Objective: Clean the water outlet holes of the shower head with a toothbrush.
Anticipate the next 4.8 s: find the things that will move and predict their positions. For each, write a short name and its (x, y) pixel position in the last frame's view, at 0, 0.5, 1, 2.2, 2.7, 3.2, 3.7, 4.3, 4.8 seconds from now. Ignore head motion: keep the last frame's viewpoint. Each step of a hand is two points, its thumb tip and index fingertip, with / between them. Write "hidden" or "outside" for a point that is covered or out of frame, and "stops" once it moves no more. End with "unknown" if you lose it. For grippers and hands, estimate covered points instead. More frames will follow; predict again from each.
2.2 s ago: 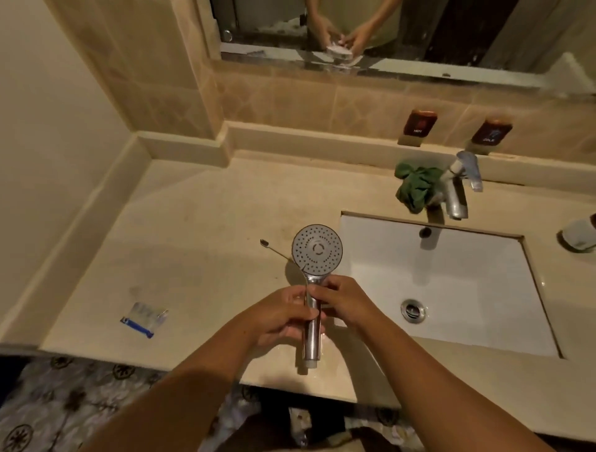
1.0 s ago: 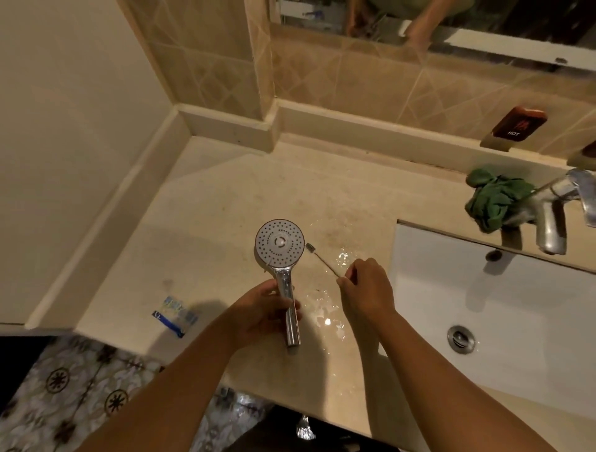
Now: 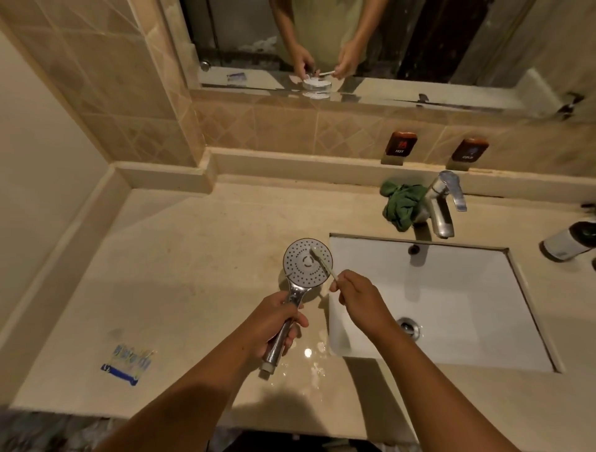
chrome handheld shower head: (298, 289) (298, 288) (302, 292) (298, 298) stops
white toothbrush with dark bristles: (332, 273) (307, 294) (328, 275) (328, 267) (320, 272) (303, 290) (299, 304) (311, 297) (334, 275)
left hand: (299, 313)/(303, 308) (296, 293)/(300, 310) (298, 294)/(299, 311) (297, 301)/(300, 318) (296, 302)/(298, 317) (293, 307)/(296, 322) (295, 306)/(293, 324) (296, 303)/(298, 319) (296, 306)/(299, 323)
right hand: (343, 277)/(334, 292) (311, 293)/(314, 318) (331, 272)/(330, 299) (330, 264)/(324, 288) (323, 267)/(320, 289) (307, 286)/(306, 300) (303, 298)/(300, 318) (313, 294)/(319, 325) (336, 274)/(338, 301)

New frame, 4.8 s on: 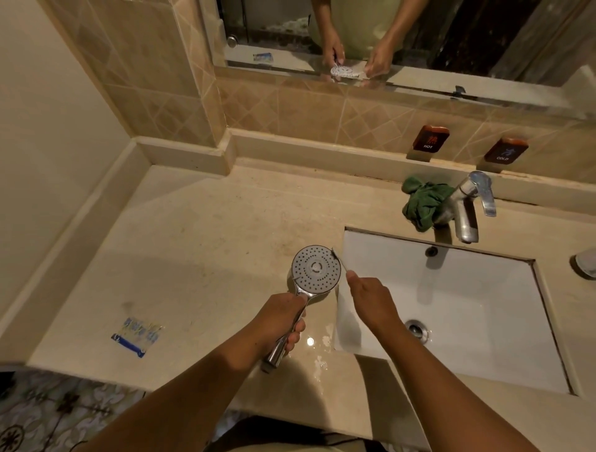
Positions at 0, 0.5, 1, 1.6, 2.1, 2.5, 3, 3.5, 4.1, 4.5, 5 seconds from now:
chrome handheld shower head: (305, 293) (297, 295) (298, 291) (297, 298) (303, 296) (299, 299) (298, 307) (300, 305) (296, 301) (266, 302) (241, 307)
white toothbrush with dark bristles: (346, 270) (330, 291) (323, 305) (332, 300) (349, 275) (323, 300) (318, 310) (340, 275) (328, 281) (316, 275) (298, 268)
left hand: (305, 297)/(306, 314) (298, 298)/(300, 317) (299, 294)/(301, 313) (298, 301)/(300, 319) (303, 301)/(303, 320) (296, 306)/(297, 321) (296, 309)/(296, 325) (297, 308)/(296, 323) (294, 303)/(293, 319) (269, 303)/(269, 320) (245, 308)/(245, 326)
right hand: (349, 269)/(348, 297) (333, 290)/(336, 321) (327, 307)/(332, 339) (334, 300)/(335, 330) (352, 272)/(355, 304) (324, 299)/(329, 331) (320, 310)/(328, 343) (342, 273)/(343, 303) (330, 278)/(337, 309) (322, 275)/(320, 293) (302, 265)/(303, 271)

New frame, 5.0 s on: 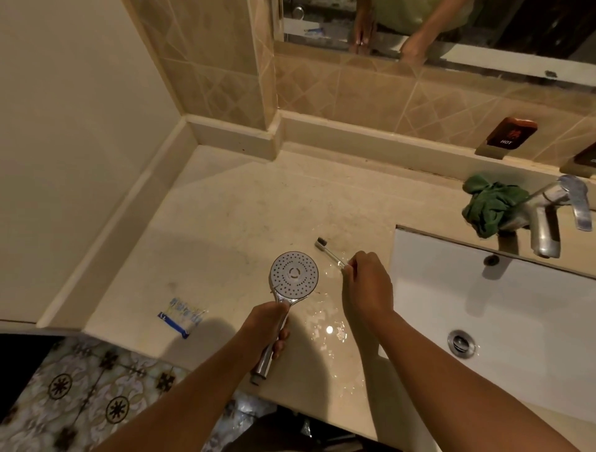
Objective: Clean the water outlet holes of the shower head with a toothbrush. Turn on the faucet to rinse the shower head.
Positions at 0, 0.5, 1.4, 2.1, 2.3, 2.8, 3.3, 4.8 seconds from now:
chrome handheld shower head: (285, 301) (278, 298) (351, 293) (499, 312) (502, 304) (501, 297) (494, 308) (488, 311)
white toothbrush with dark bristles: (344, 265) (339, 265) (331, 267) stops
chrome faucet lever: (577, 200) (577, 200) (577, 200) (557, 198) (529, 185) (522, 189) (528, 188) (535, 187)
left hand: (289, 302)/(289, 320) (281, 296)/(280, 315) (351, 299)/(353, 313) (501, 316)/(504, 330) (502, 312)/(506, 321) (509, 297)/(506, 312) (500, 312)/(498, 325) (499, 313)/(493, 324)
right hand: (350, 263)/(350, 270) (344, 266)/(344, 269) (396, 272)/(402, 267) (591, 215)/outside (552, 198)/(570, 179) (529, 194)/(544, 176) (535, 194)/(543, 181) (535, 191)/(542, 179)

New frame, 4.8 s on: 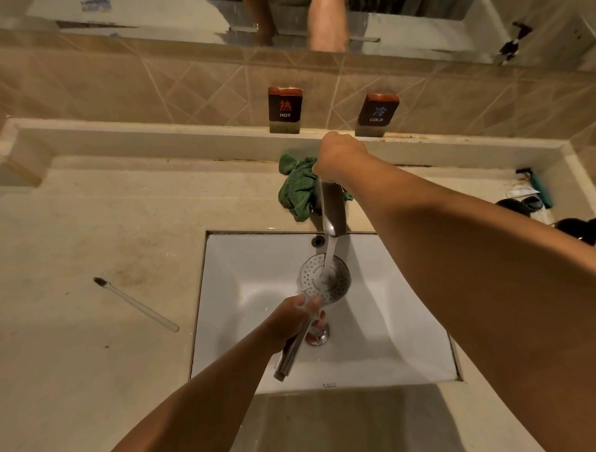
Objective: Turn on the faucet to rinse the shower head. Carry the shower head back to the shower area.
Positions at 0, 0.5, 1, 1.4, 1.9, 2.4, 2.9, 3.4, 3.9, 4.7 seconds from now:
chrome handheld shower head: (315, 299) (314, 304) (308, 308) (304, 306) (310, 302) (354, 367) outside hidden hidden hidden
chrome faucet lever: (331, 158) (329, 159) (329, 168) (331, 171) (338, 171) (338, 171) hidden hidden hidden hidden
left hand: (322, 300)/(324, 310) (321, 302)/(322, 309) (315, 301)/(315, 323) (308, 298)/(304, 322) (321, 296)/(315, 323) (363, 377)/(350, 400) outside unknown
right hand: (319, 166)/(327, 151) (321, 165)/(326, 151) (315, 167)/(332, 145) (317, 158)/(334, 144) (333, 222)/(355, 186) (370, 360)/(379, 351) outside unknown

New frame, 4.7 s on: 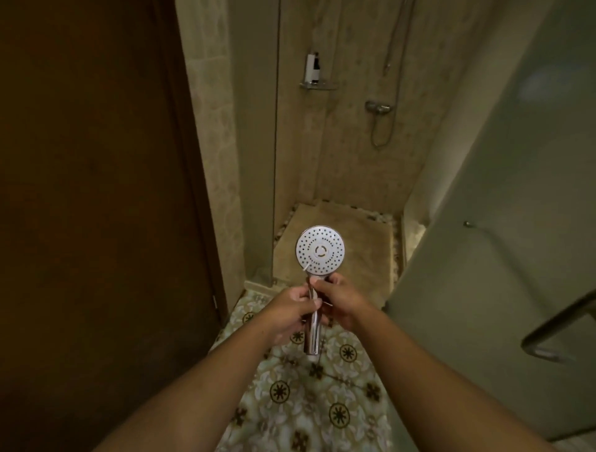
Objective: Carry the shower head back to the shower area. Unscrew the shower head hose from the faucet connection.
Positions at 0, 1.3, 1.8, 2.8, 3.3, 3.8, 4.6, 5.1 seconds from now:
chrome handheld shower head: (317, 276) (354, 144) (370, 127) (384, 99) (386, 77) (404, 48) outside outside
left hand: (320, 303)/(326, 295) (354, 159)/(354, 158) (368, 141)/(369, 140) (383, 109)/(384, 107) (384, 85)/(387, 84) (402, 57)/(404, 58) (418, 20)/(422, 11) outside
right hand: (308, 281)/(307, 282) (350, 147)/(348, 153) (367, 130)/(365, 134) (381, 102)/(379, 104) (383, 81)/(381, 83) (400, 53)/(398, 57) (416, 8)/(416, 12) outside

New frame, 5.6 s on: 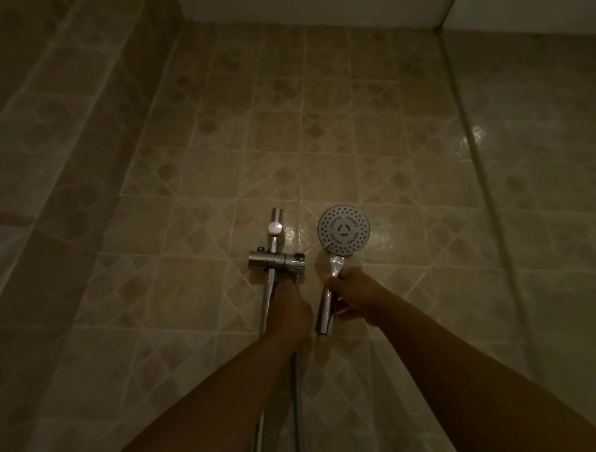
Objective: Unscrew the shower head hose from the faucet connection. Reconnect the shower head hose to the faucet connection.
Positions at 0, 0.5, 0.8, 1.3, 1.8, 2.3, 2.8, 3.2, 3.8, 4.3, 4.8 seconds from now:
chrome handheld shower head: (337, 259) (342, 275) (341, 266) (349, 274) (340, 313) (338, 357) (319, 425) outside outside outside outside
metal shower hose: (297, 377) (307, 379) (309, 387) (321, 407) outside outside outside outside hidden hidden hidden
left hand: (303, 304)/(296, 280) (298, 290)/(296, 281) (311, 281)/(310, 277) (321, 314)/(327, 326) (329, 437)/(333, 438) outside outside outside outside outside outside
right hand: (323, 275)/(325, 287) (329, 290)/(329, 300) (328, 279)/(329, 293) (335, 288)/(335, 303) (323, 331)/(323, 347) (317, 373)/(313, 387) outside outside outside outside outside

